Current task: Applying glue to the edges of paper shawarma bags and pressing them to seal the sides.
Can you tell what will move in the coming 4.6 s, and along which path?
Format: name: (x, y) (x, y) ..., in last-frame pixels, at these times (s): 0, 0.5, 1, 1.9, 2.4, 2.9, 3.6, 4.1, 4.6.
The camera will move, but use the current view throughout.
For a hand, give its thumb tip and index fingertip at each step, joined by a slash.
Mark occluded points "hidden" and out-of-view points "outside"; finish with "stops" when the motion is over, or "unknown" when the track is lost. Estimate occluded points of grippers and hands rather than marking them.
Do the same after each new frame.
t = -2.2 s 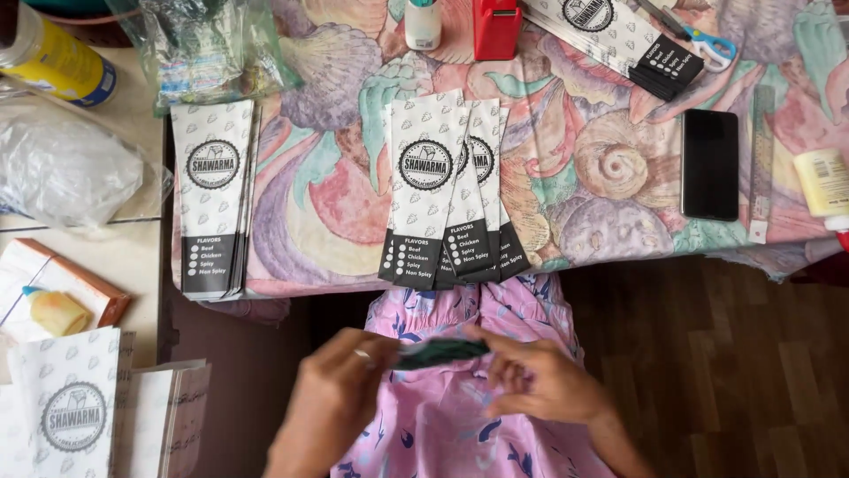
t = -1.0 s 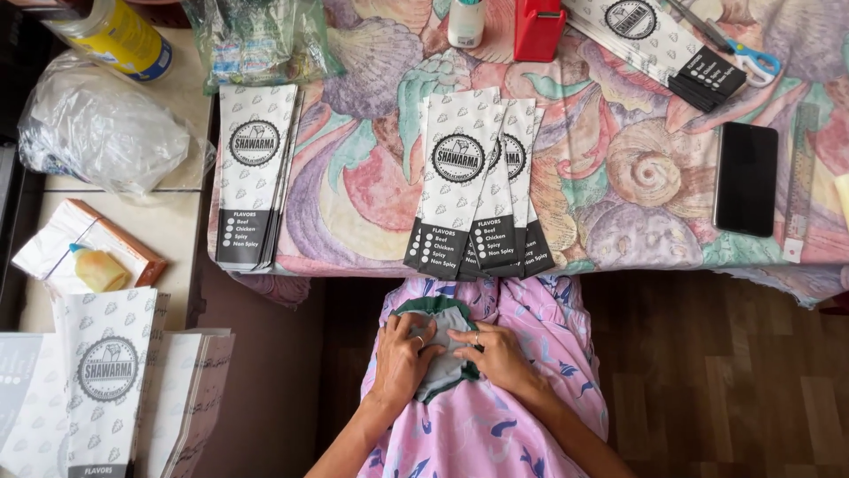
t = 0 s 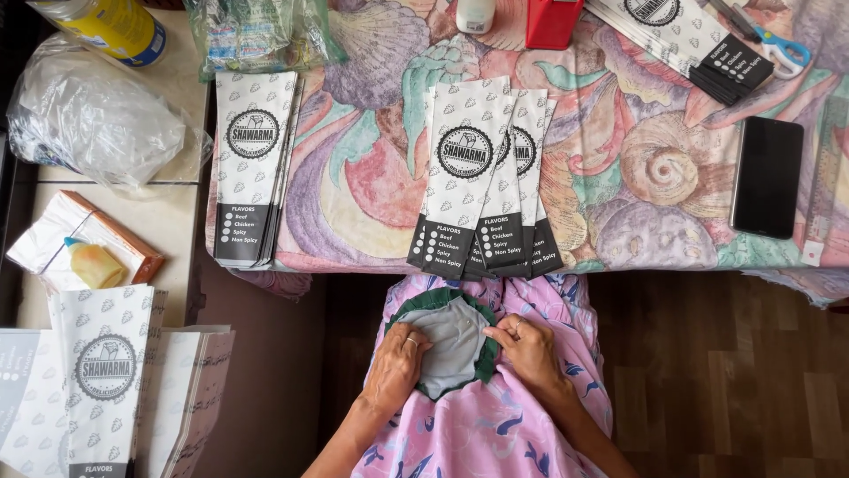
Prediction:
bunch of paper shawarma bags: (484, 179) (484, 179) (486, 173) (500, 182) (502, 181) (505, 183) (457, 158) (456, 148) (473, 160)
left hand: (428, 341)/(426, 341) (454, 231)/(429, 222) (471, 178)/(424, 157) (505, 192)/(460, 155) (516, 195)/(469, 159) (500, 198)/(447, 150) (446, 171)/(472, 149) (456, 170)/(459, 146) (461, 162)/(488, 154)
right hand: (488, 331)/(500, 332) (549, 225)/(566, 194) (514, 189)/(558, 162) (524, 196)/(567, 159) (523, 198)/(559, 165) (523, 197)/(561, 170) (555, 192)/(531, 172) (559, 207)/(548, 199) (528, 241)/(609, 197)

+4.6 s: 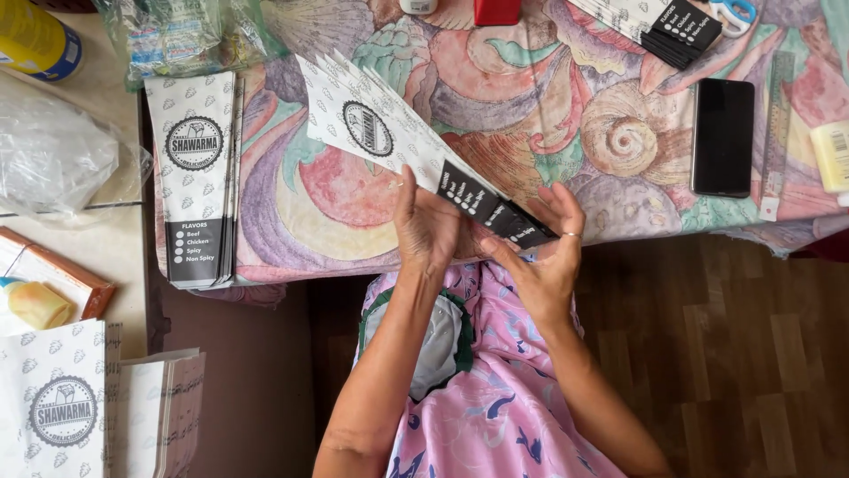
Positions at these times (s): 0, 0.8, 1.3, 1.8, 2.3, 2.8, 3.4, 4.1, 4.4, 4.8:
bunch of paper shawarma bags: (418, 159) (461, 186) (459, 177) (463, 190) stops
left hand: (405, 163)/(434, 150) (388, 202)/(359, 165) (415, 210)/(374, 167) (414, 207)/(376, 162) (417, 204)/(379, 162) (417, 205)/(382, 163) (418, 205)/(383, 164) (416, 207)/(383, 168) stops
right hand: (482, 236)/(557, 181) (523, 192)/(551, 164) (550, 199)/(586, 157) (584, 185)/(589, 176) (585, 174)/(591, 167) (599, 166)/(599, 163) (576, 176)/(594, 164) (579, 170)/(584, 161) (582, 163)/(582, 159) (582, 159)/(584, 158)

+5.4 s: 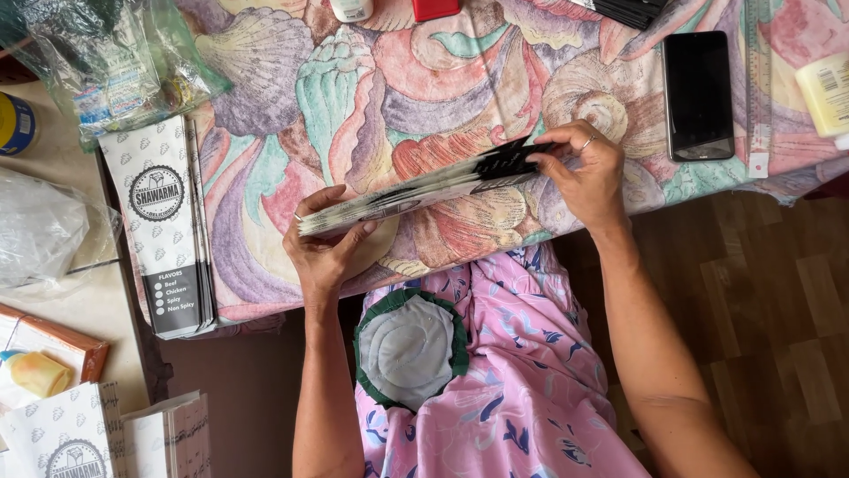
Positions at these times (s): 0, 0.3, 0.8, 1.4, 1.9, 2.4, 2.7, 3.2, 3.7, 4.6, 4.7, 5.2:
bunch of paper shawarma bags: (422, 190) (420, 195) (421, 193) (422, 194) (425, 208) (420, 235) (452, 299) outside outside (371, 431) (405, 418) (424, 281)
left hand: (379, 223)/(340, 190) (380, 220)/(343, 190) (380, 221)/(344, 190) (380, 219)/(346, 191) (376, 226)/(346, 194) (368, 254)/(342, 232) (357, 320)/(320, 253) (535, 393)/(519, 395) (496, 398)/(451, 425) (461, 335)/(454, 355) (486, 336)/(478, 363) (363, 287)/(350, 262)
right hand: (530, 154)/(537, 140) (549, 147)/(546, 143) (544, 156)/(539, 151) (539, 183)/(532, 115) (509, 187)/(522, 125) (531, 211)/(527, 196) (569, 277)/(579, 245) (515, 380)/(522, 377) (541, 395)/(540, 393) (547, 345)/(521, 282) (524, 360)/(490, 297) (612, 223)/(636, 201)

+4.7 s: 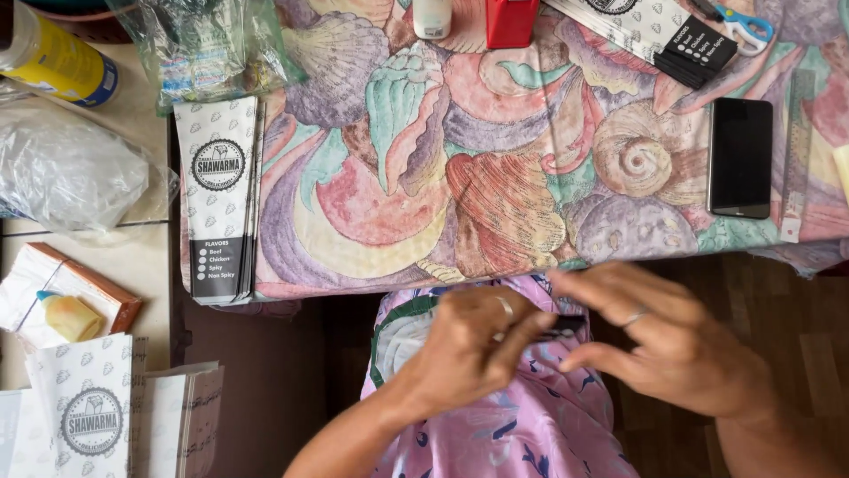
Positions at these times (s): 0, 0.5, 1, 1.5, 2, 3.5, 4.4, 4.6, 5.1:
bunch of paper shawarma bags: (550, 328) (527, 246) (494, 228) (688, 3) (630, 9) (704, 48) stops
stack of paper shawarma bags: (219, 199) (219, 199) (219, 199) (217, 192) (228, 192) (309, 179) stops
paper shawarma bag: hidden hidden hidden hidden hidden (530, 153) (564, 147) stops
paper shawarma bag: hidden hidden hidden hidden hidden (453, 166) (479, 154) stops
left hand: (547, 320)/(534, 345) (420, 265)/(414, 239) (426, 225)/(412, 208) (266, 245)/(198, 230) (252, 253)/(230, 230) (433, 218)/(420, 196) (557, 255)/(554, 243) (555, 251)/(552, 244) (558, 243)/(553, 242)
right hand: (572, 352)/(555, 286) (662, 245)/(692, 227) (583, 223)/(582, 214) (751, 43)/(771, 34) (685, 87)/(704, 55) (541, 189)/(553, 186) (564, 250)/(566, 244) (568, 248)/(566, 247) (567, 240)/(573, 241)

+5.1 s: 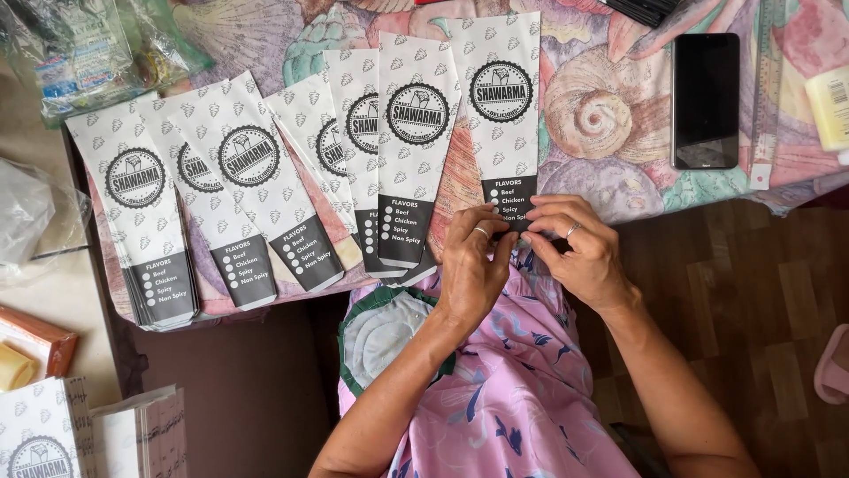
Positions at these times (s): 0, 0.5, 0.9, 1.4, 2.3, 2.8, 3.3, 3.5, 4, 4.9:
bunch of paper shawarma bags: (643, 7) (643, 7) (643, 7) (643, 7) outside outside outside stops
paper shawarma bag: (504, 123) (499, 127) (564, 111) (578, 100) (578, 100) (578, 100) (578, 100) (578, 100) (561, 111) (576, 109)
paper shawarma bag: (414, 146) (412, 148) (464, 147) (482, 147) (476, 146) (476, 146) (476, 146) (476, 146) (473, 150) (491, 141)
left hand: (514, 231)/(509, 230) (452, 225)/(443, 197) (542, 234)/(515, 191) (501, 220)/(518, 195) (502, 226)/(508, 195) (497, 220)/(503, 192) (494, 221)/(502, 190) (495, 218)/(504, 192) (493, 213)/(497, 184) (522, 253)/(515, 242)
right hand: (523, 226)/(529, 227) (511, 235)/(503, 213) (559, 236)/(560, 199) (605, 185)/(613, 158) (635, 16)/outside (634, 14)/outside unknown

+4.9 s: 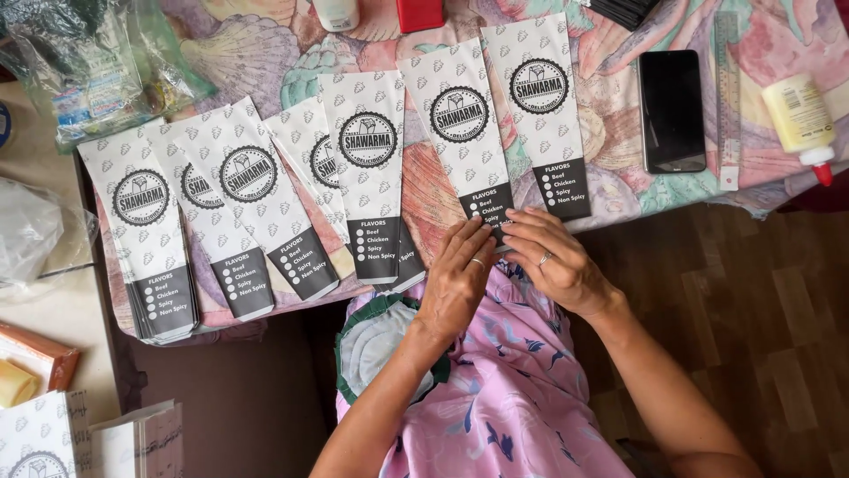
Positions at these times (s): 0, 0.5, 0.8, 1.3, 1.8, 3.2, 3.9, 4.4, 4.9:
paper shawarma bag: (545, 117) (545, 117) (545, 117) (544, 112) (575, 117) stops
paper shawarma bag: (468, 146) (467, 144) (468, 143) (476, 141) (512, 133) stops
paper shawarma bag: (369, 174) (369, 174) (369, 174) (369, 174) (369, 174) (369, 174) (370, 169) (462, 152) (456, 154)
left hand: (503, 249)/(496, 239) (496, 248)/(489, 245) (492, 239)/(489, 240) (482, 242)/(495, 209) (507, 238)/(519, 205) (519, 231)/(530, 201) (420, 223)/(402, 189) (482, 220)/(485, 188) (475, 238)/(469, 212)
right hand: (506, 246)/(504, 234) (509, 240)/(509, 237) (506, 234)/(513, 233) (558, 203)/(557, 177) (578, 213)/(580, 184) (591, 208)/(590, 182) (536, 226)/(536, 197) (523, 232)/(522, 202) (494, 256)/(497, 219)

